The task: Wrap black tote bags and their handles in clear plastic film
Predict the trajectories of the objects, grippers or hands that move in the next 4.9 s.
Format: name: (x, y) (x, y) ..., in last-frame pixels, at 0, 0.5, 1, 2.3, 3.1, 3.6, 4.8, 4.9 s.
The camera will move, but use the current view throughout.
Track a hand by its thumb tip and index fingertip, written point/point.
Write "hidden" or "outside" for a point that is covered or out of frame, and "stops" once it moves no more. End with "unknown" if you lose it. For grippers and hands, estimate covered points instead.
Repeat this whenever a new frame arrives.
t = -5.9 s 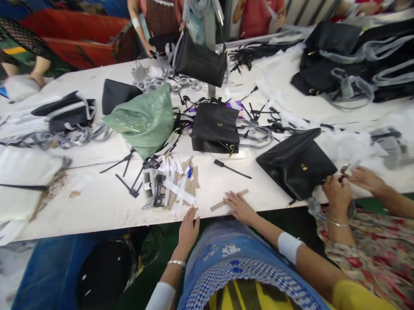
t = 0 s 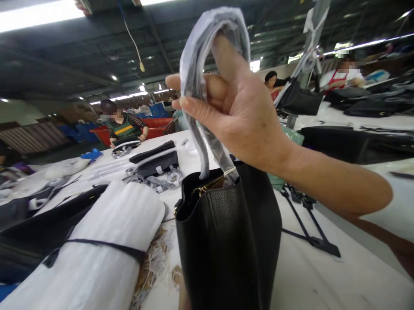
black tote bag with gold clasp and wrapped handles: (228, 237) outside (223, 276) (248, 268) (245, 258) (248, 254) (232, 243) (233, 243)
right hand: (183, 106)/(190, 32) (177, 158)/(179, 119) (257, 222)/(251, 210) (336, 291)/(322, 296) (255, 181)/(250, 181) (245, 194)/(244, 189) (228, 200)/(228, 208) (230, 198)/(230, 206)

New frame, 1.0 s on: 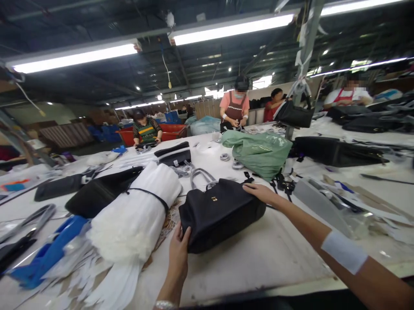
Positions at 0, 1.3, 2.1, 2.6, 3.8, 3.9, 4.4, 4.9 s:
black tote bag with gold clasp and wrapped handles: (220, 214) (238, 214) (234, 209) (238, 209) (227, 200) (228, 200) (229, 203) (233, 200)
left hand: (190, 224)/(183, 216) (242, 181)/(240, 184) (235, 178)/(238, 181) (237, 180)/(240, 180) (226, 172)/(231, 173) (229, 173)/(234, 174) (228, 174)/(232, 175) (231, 178)/(235, 182)
right hand: (243, 185)/(241, 182) (275, 207)/(269, 212) (245, 163)/(243, 164) (239, 174)/(240, 172) (227, 179)/(227, 186) (229, 178)/(229, 185) (228, 179)/(228, 186) (232, 174)/(230, 173)

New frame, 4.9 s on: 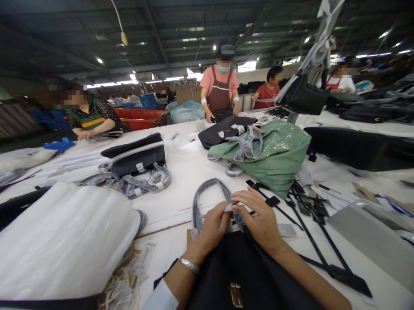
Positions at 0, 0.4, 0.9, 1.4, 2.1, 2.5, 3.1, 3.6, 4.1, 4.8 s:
black tote bag with gold clasp and wrapped handles: (243, 277) (250, 282) outside outside outside outside outside outside outside outside
left hand: (232, 209)/(237, 213) (241, 226)/(246, 229) (226, 237)/(228, 240) outside/(262, 309) (209, 283)/(240, 288) (236, 307)/(245, 285) (239, 301)/(251, 292) (238, 298)/(255, 303) (224, 290)/(256, 293) outside
right hand: (236, 205)/(231, 203) (261, 193)/(256, 193) (246, 215)/(240, 216) outside outside outside outside outside outside outside

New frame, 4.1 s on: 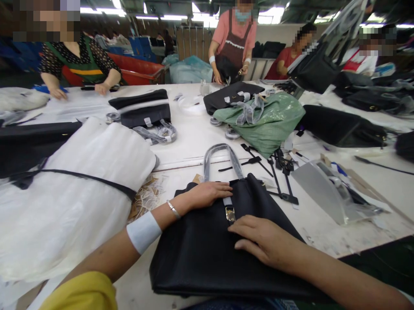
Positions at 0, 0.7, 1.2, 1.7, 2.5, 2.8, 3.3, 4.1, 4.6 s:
black tote bag with gold clasp and wrapped handles: (226, 245) (228, 240) (244, 236) (248, 231) (300, 233) (270, 301) (217, 244) (240, 240) (240, 222)
left hand: (216, 195)/(235, 197) (225, 209)/(237, 206) (185, 285)/(177, 230) (170, 252)/(172, 228) (270, 284)/(260, 257) outside (121, 292)/(107, 255) (245, 309)/(241, 243) (218, 256)/(236, 238)
right hand: (237, 242)/(226, 232) (255, 213)/(244, 207) (303, 269)/(299, 227) (311, 243)/(291, 226) unknown

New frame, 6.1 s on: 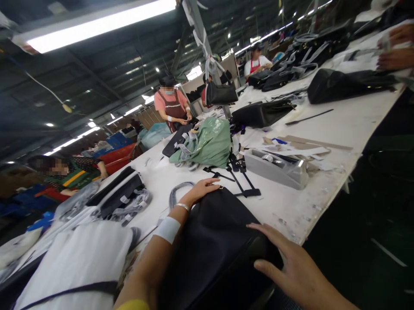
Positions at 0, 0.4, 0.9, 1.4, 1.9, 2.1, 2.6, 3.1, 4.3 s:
black tote bag with gold clasp and wrapped handles: (217, 250) (220, 250) (221, 255) (213, 265) (210, 252) (211, 244) (219, 236) (210, 240) (214, 246)
left hand: (220, 185)/(220, 180) (219, 177)/(217, 175) (216, 176)/(216, 175) (211, 177)/(213, 176) (220, 214)/(237, 202) (230, 218)/(243, 207) (222, 212)/(227, 214) (230, 215)/(230, 216) (235, 216)/(232, 212)
right hand: (253, 259)/(249, 226) (248, 254)/(247, 232) (231, 233)/(241, 220) (250, 235)/(246, 237) (254, 240)/(248, 242) (254, 238)/(249, 244) (266, 290)/(256, 244) (255, 258)/(254, 266) (239, 224)/(229, 227)

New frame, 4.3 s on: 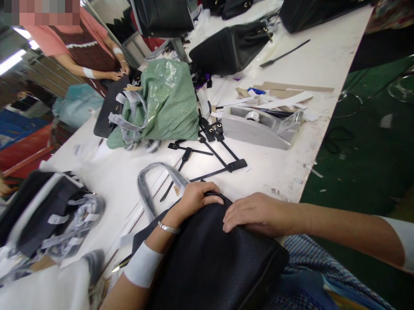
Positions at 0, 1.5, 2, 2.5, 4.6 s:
black tote bag with gold clasp and wrapped handles: (210, 263) outside (212, 306) outside (203, 300)
left hand: (224, 203)/(219, 196) outside/(203, 302) outside/(200, 295) outside (152, 286)/(142, 268)
right hand: (239, 225)/(225, 234) (248, 244)/(258, 232) (199, 299)/(202, 274) (227, 275)/(223, 275) (218, 298)/(222, 285)

